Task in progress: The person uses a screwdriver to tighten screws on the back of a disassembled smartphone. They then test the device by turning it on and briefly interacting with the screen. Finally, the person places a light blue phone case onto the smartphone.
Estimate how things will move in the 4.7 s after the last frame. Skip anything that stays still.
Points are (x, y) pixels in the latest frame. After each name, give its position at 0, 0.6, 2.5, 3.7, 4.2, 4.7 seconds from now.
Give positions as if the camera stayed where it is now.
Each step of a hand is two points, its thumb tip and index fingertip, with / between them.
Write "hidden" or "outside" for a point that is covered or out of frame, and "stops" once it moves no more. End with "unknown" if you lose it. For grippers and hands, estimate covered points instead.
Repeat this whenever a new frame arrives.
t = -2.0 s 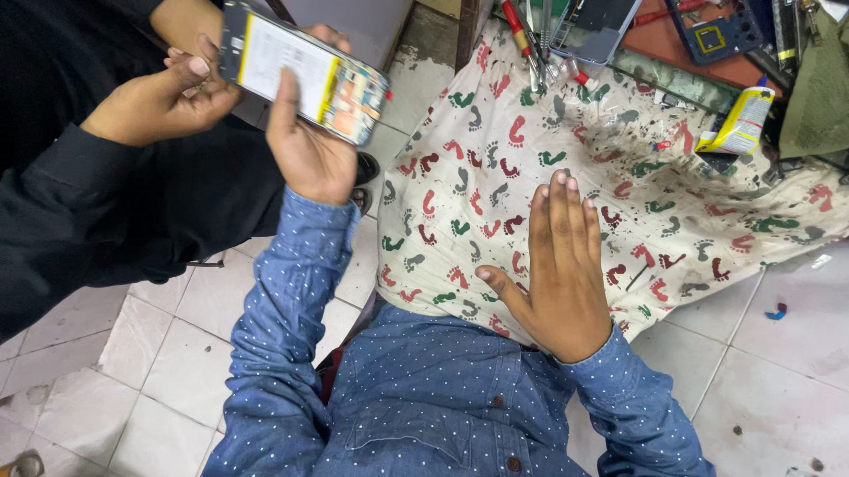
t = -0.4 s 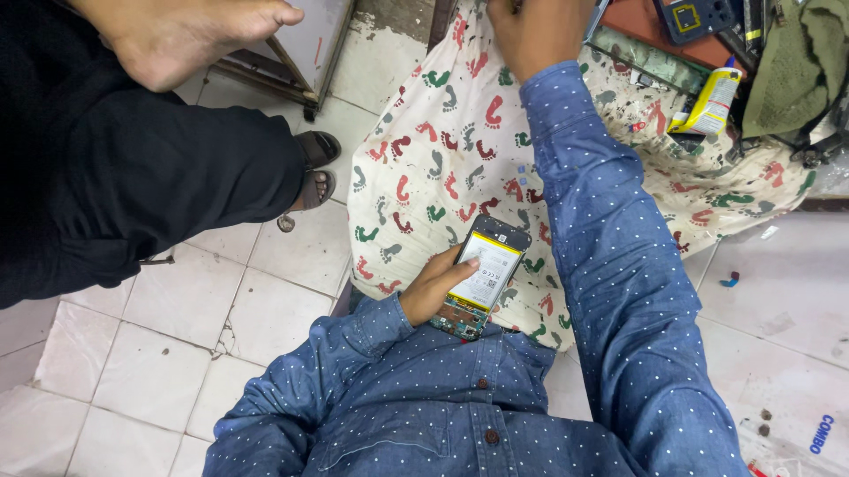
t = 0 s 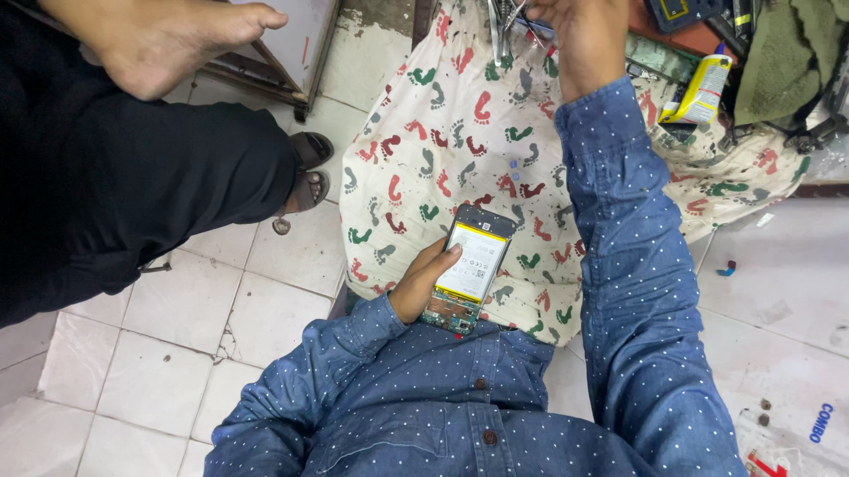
disassembled smartphone: (468, 269) (484, 218) (442, 232) (444, 232) (446, 233) (452, 226)
red and yellow screwdriver: (523, 5) (626, 175) hidden hidden hidden hidden
left hand: (456, 246)/(479, 243) (488, 224)/(447, 146) (434, 205)/(435, 192) (436, 206)/(438, 194) (437, 206)/(439, 195) (441, 210)/(439, 187)
right hand: outside (611, 189)/(684, 158) unknown

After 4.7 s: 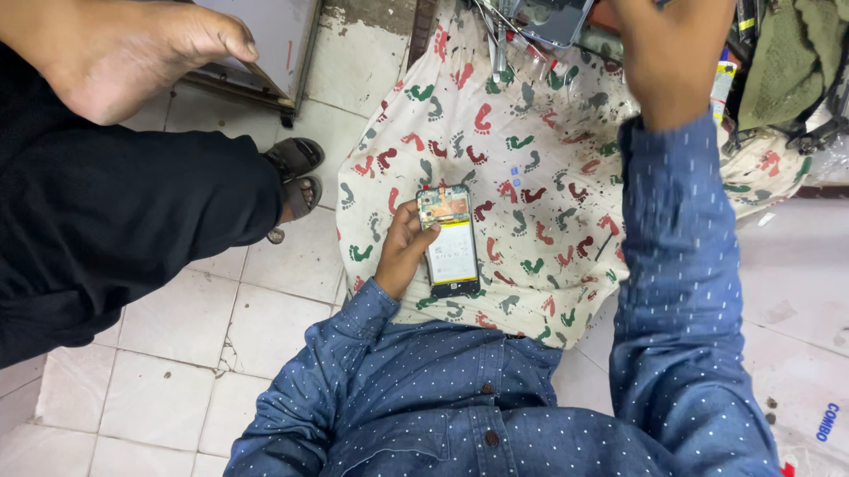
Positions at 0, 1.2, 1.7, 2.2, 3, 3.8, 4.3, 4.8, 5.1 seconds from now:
disassembled smartphone: (448, 241) (498, 276) (493, 280) (493, 286) (492, 298) (481, 294) (472, 285) stops
red and yellow screwdriver: hidden (561, 270) (558, 283) (555, 289) (615, 300) hidden hidden hidden hidden
left hand: (436, 226)/(433, 202) (476, 283)/(471, 242) (466, 276)/(465, 245) (466, 283)/(461, 253) (464, 279)/(472, 243) (474, 284)/(453, 221) (464, 277)/(449, 221) (459, 272)/(450, 221) (456, 273)/(449, 222)

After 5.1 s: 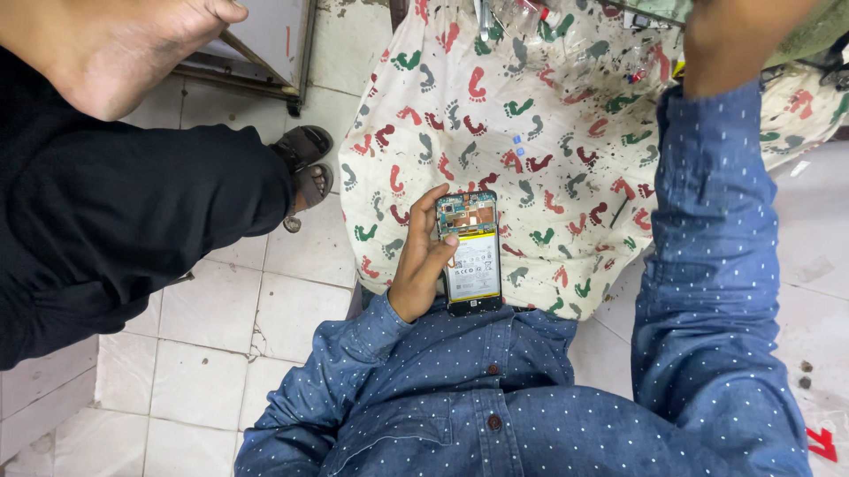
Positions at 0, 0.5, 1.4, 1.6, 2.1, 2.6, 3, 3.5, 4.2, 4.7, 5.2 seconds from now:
disassembled smartphone: (470, 252) (488, 238) (504, 259) (502, 259) (502, 264) (506, 279) (502, 278) (501, 268) (497, 268) (491, 264) (511, 277)
red and yellow screwdriver: hidden (533, 268) (573, 218) (566, 221) (572, 219) (560, 225) (556, 233) (549, 222) (543, 219) (617, 243) (603, 264)
black camera and motherboard cover: hidden (516, 222) (502, 227) (499, 229) (504, 235) (511, 257) (508, 259) (510, 243) (507, 240) (495, 230) (515, 250)
left hand: (452, 239)/(443, 186) (462, 237)/(449, 181) (472, 236)/(473, 196) (486, 244)/(473, 196) (485, 244)/(480, 204) (494, 258)/(500, 221) (489, 255)/(499, 237) (453, 241)/(459, 185) (480, 235)/(492, 205) (474, 239)/(503, 231) (528, 288)/(526, 269)
right hand: (649, 10)/outside (506, 245)/(521, 267) (511, 239)/(543, 200) (507, 241)/(535, 202) (506, 247)/(542, 204) (539, 251)/(541, 252) (534, 260)/(534, 251) (538, 241)/(533, 240) (534, 239)/(528, 238) (617, 252)/(622, 213) (593, 269)/(670, 252)

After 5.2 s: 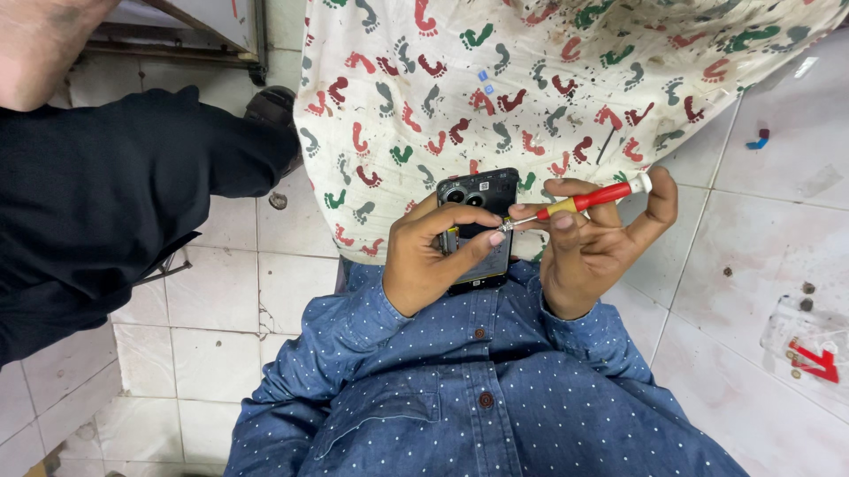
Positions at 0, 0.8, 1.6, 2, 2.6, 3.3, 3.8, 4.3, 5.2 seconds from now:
red and yellow screwdriver: (578, 203) (567, 223) (574, 226) (575, 228) (578, 221) (562, 229) (550, 223) (550, 224) (554, 193)
black camera and motherboard cover: (478, 199) (476, 188) (479, 188) (479, 190) (476, 188) (475, 192) (468, 191) (467, 192) (462, 185)
left hand: (496, 239)/(492, 219) (481, 222)/(482, 216) (478, 224)/(480, 222) (481, 229)/(480, 222) (484, 226)/(479, 218) (480, 223)/(480, 217) (466, 204)/(477, 178) (472, 211)/(479, 179) (465, 207)/(471, 173)
right hand: (565, 209)/(654, 179) (549, 226)/(639, 217) (554, 229)/(650, 218) (552, 230)/(648, 222) (558, 222)/(652, 217) (540, 230)/(622, 232) (521, 218)/(592, 222) (523, 213)/(603, 216) (544, 201)/(606, 185)

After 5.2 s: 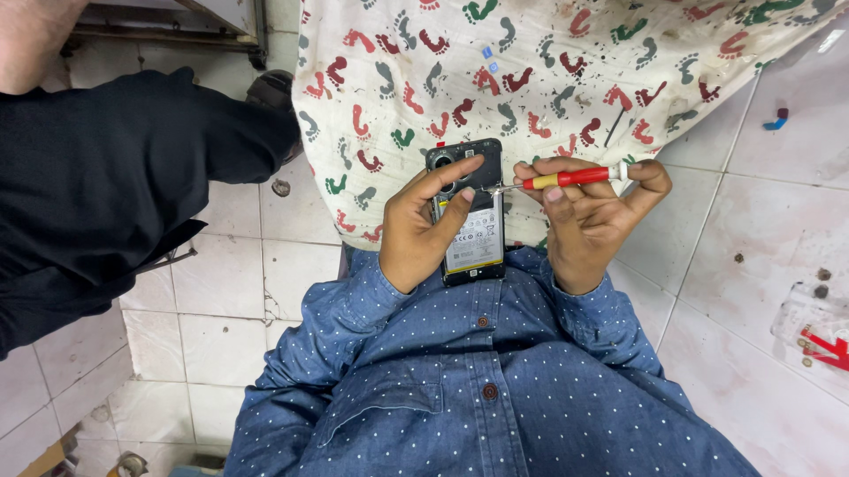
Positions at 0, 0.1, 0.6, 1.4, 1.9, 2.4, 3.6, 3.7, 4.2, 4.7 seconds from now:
red and yellow screwdriver: (562, 179) (564, 178) (563, 179) (561, 183) (569, 190) (568, 188) (564, 198) (561, 204) (527, 228) (517, 227)
right hand: (551, 187)/(618, 170) (552, 186)/(617, 169) (551, 183)/(619, 171) (549, 189)/(619, 177) (557, 176)/(633, 186) (559, 172)/(636, 182) (547, 184)/(628, 206) (540, 191)/(627, 215) (492, 218)/(580, 241) (493, 225)/(539, 236)

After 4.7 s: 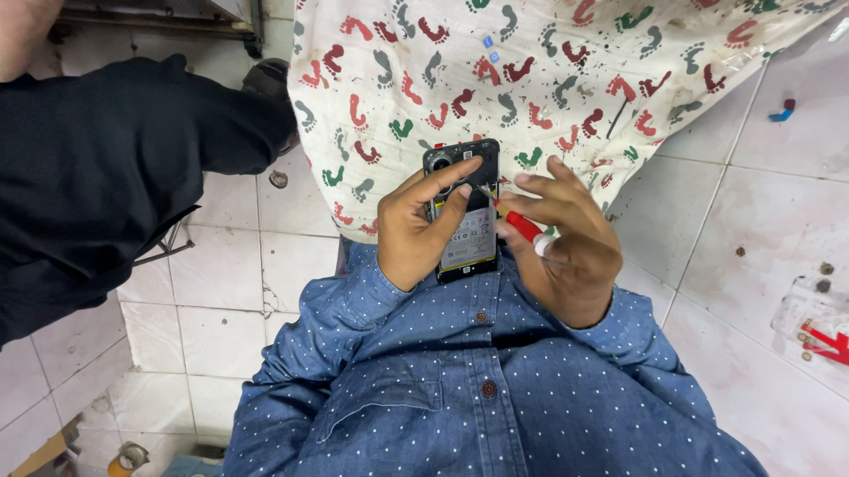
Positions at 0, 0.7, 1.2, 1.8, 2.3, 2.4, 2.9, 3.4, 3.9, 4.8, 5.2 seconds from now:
red and yellow screwdriver: (519, 223) (512, 221) (556, 197) (577, 191) (582, 205) (588, 210) (569, 221) (555, 208) (535, 200) (568, 199) (570, 199)
black camera and motherboard cover: (462, 171) (464, 172) (472, 175) (476, 182) (479, 182) (479, 182) (476, 176) (476, 178) stops
left hand: (465, 189)/(472, 159) (465, 191)/(473, 161) (479, 202)/(484, 171) (487, 214)/(488, 200) (483, 216)/(477, 207) (482, 216)/(478, 209) (481, 210)/(476, 202) (478, 199)/(453, 144) (469, 197)/(456, 146) (474, 204)/(470, 176) (474, 208)/(469, 185)
right hand: (493, 220)/(540, 232) (484, 223)/(546, 242) (531, 202)/(604, 199) (563, 189)/(645, 186) (572, 208)/(657, 202) (576, 209)/(663, 206) (549, 215)/(605, 201) (535, 208)/(626, 226) (516, 203)/(595, 217) (551, 197)/(641, 206) (560, 199)/(649, 198)

